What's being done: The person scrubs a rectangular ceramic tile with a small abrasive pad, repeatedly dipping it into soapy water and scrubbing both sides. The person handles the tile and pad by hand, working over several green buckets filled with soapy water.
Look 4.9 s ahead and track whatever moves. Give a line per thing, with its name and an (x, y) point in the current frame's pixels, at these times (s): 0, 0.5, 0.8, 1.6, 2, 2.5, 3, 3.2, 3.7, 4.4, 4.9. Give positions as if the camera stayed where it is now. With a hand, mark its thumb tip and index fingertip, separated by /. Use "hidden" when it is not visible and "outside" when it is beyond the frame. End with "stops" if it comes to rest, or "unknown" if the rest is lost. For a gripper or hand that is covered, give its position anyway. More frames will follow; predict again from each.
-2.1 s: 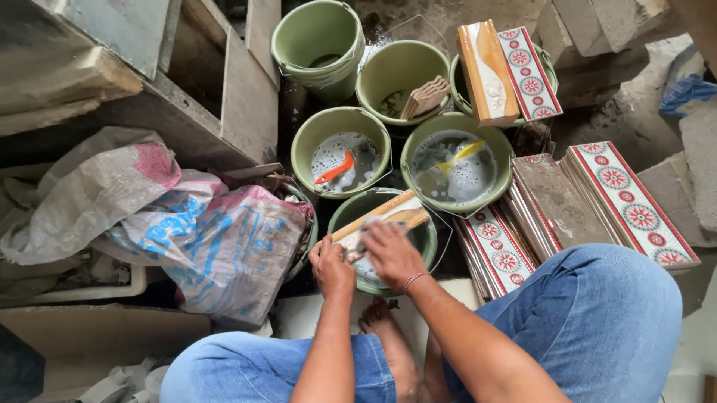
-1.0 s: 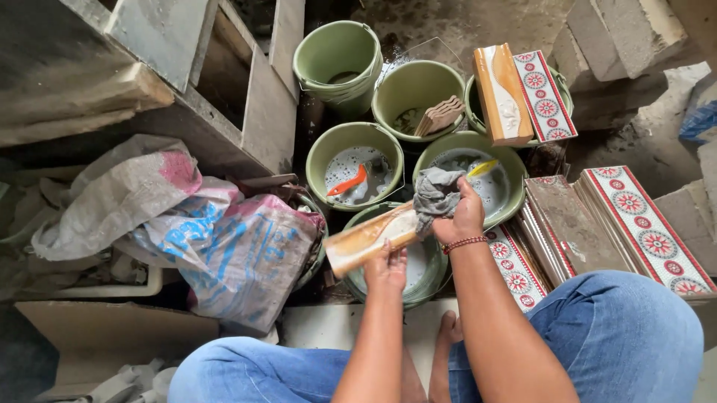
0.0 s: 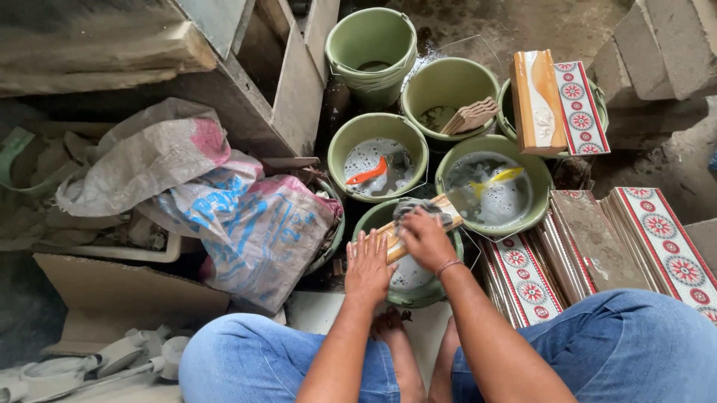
gray scrubbing cloth: (414, 213) (434, 204) (414, 220) (385, 229) (381, 229) (385, 227) (395, 230) (428, 208) (423, 209) (406, 231) (427, 224)
left hand: (397, 264)/(385, 236) (388, 266)/(379, 245) (387, 265)/(379, 247) (379, 264)/(367, 236) (382, 264)/(368, 238) (381, 268)/(369, 239) (377, 273)/(362, 243) stops
right hand: (400, 232)/(398, 225) (427, 218)/(430, 200) (401, 237)/(405, 226) (389, 249)/(372, 234) (389, 255)/(370, 235) (388, 248)/(374, 230) (393, 252)/(384, 237) (424, 228)/(423, 211) (411, 228)/(414, 209) (408, 249)/(397, 236) (423, 247)/(421, 227)

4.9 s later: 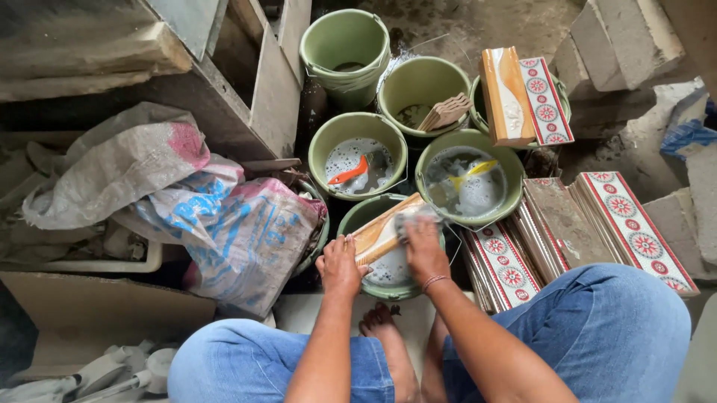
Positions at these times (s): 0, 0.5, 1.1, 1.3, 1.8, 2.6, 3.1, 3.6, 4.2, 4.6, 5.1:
left hand: (366, 270)/(350, 239) (368, 271)/(352, 238) (373, 266)/(355, 236) (356, 245)/(351, 242) (357, 250)/(349, 252) (361, 251)/(350, 250) (367, 244)/(359, 245) (371, 243)/(360, 243) (378, 233)/(332, 209) (376, 244)/(329, 212) (380, 234)/(338, 203)
right hand: (410, 242)/(407, 222) (398, 237)/(414, 219) (415, 229)/(414, 220) stops

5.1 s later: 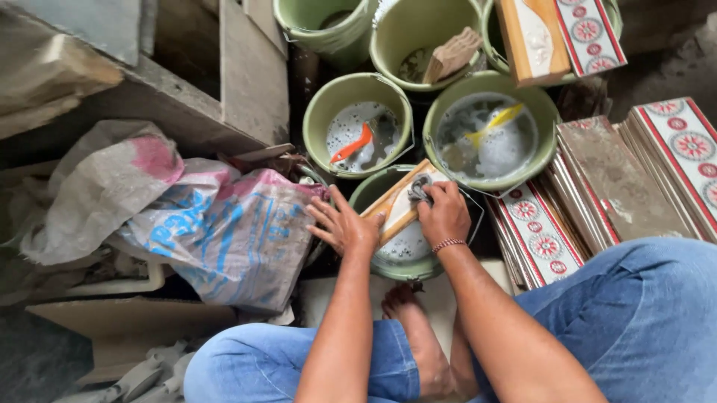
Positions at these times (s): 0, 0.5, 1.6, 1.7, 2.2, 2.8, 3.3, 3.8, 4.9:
gray scrubbing cloth: (420, 189) (420, 182) (399, 192) (408, 188) (370, 218) (386, 204) (379, 221) (371, 223) (421, 185)
left hand: (382, 214)/(331, 187) (369, 229)/(330, 205) (367, 254)/(345, 221) (368, 254)/(346, 222) (361, 253)/(345, 223) (369, 255)/(346, 223) (364, 255)/(345, 225) (362, 254)/(346, 223) (368, 254)/(347, 223)
right hand: (423, 204)/(424, 191) (420, 199)/(421, 186) (390, 214)/(385, 202) (396, 209)/(393, 194) (361, 247)/(357, 234) (369, 230)/(374, 210) (372, 250)/(369, 231) (363, 250)/(362, 232) (413, 203)/(415, 184)

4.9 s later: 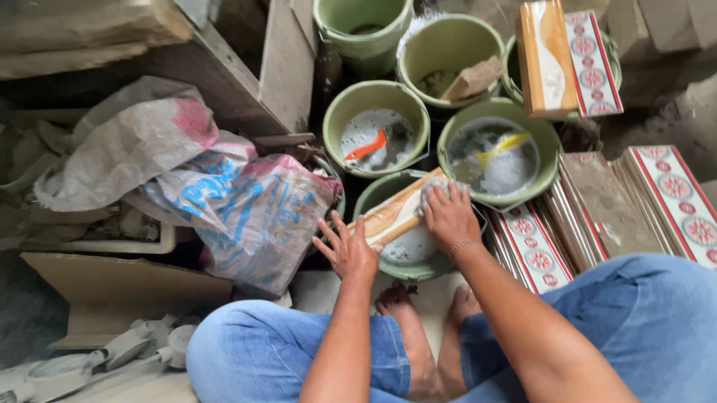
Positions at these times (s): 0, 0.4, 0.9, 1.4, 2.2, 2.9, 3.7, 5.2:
orange and white ceramic tile: (399, 213) (401, 211) (403, 205) (409, 202) stops
gray scrubbing cloth: (434, 190) (435, 184) (457, 179) stops
left hand: (377, 250)/(359, 217) (379, 249)/(361, 217) (420, 195)/(408, 201) (426, 184)/(405, 180) (424, 189)/(386, 153) (423, 185)/(390, 147) (426, 182)/(405, 139) (421, 182)/(416, 136)
right hand: (424, 207)/(428, 189) (425, 197)/(430, 184) (471, 170)/(467, 173) (474, 169)/(471, 172) (471, 170)/(468, 172) stops

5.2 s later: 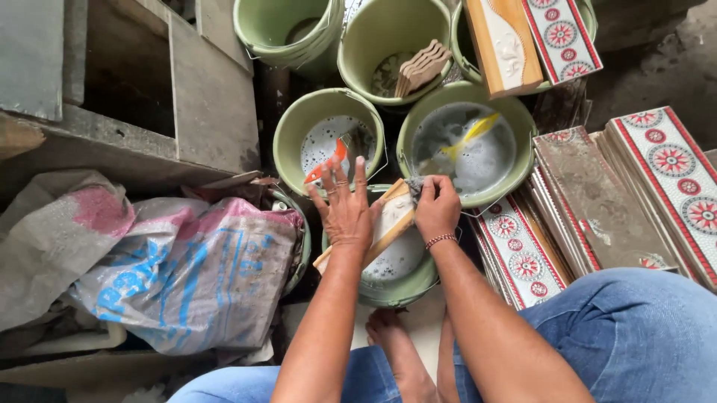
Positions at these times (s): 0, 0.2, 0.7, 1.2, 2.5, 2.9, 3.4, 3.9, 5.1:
gray scrubbing cloth: (419, 186) (416, 187) (415, 186) (414, 185) (388, 214) (391, 208) (377, 220) (394, 206) (387, 190)
left hand: (381, 203)/(360, 159) (378, 209)/(356, 164) (374, 209)/(343, 170) (383, 207)/(353, 162) (361, 249)/(344, 227) (365, 261)/(342, 233) stops
right hand: (429, 179)/(427, 182) (426, 178)/(424, 181) (424, 179)/(422, 181) (425, 179)/(422, 181) (370, 244)/(367, 226) (380, 238)/(377, 216) (363, 250)/(363, 226) (382, 223)/(390, 202) (398, 178)/(395, 157)

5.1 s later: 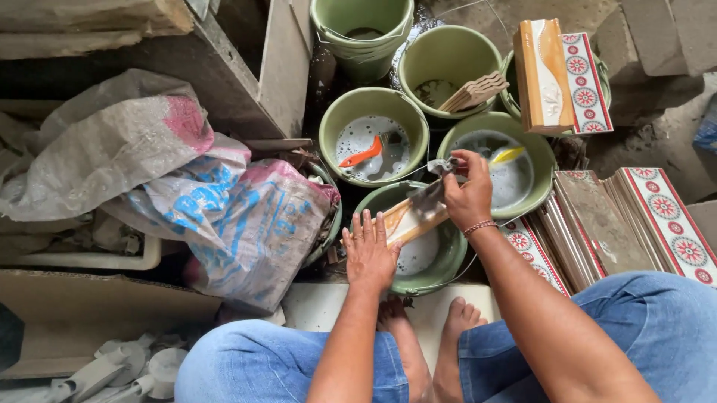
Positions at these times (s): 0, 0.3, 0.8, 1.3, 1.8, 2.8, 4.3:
gray scrubbing cloth: (436, 181) (424, 186) (425, 206) (438, 191) (397, 229) (398, 201) (466, 184)
left hand: (401, 243)/(379, 216) (403, 243)/(379, 216) (400, 244)/(379, 215) (402, 243)/(380, 214) (401, 261)/(378, 216) (386, 265)/(362, 215) (386, 255)/(375, 239)
right hand: (448, 174)/(454, 153) (408, 216)/(414, 189) (418, 233)/(418, 216) (432, 216)/(435, 195) (409, 252)/(398, 235) (394, 227)/(386, 204) (466, 196)/(473, 174)

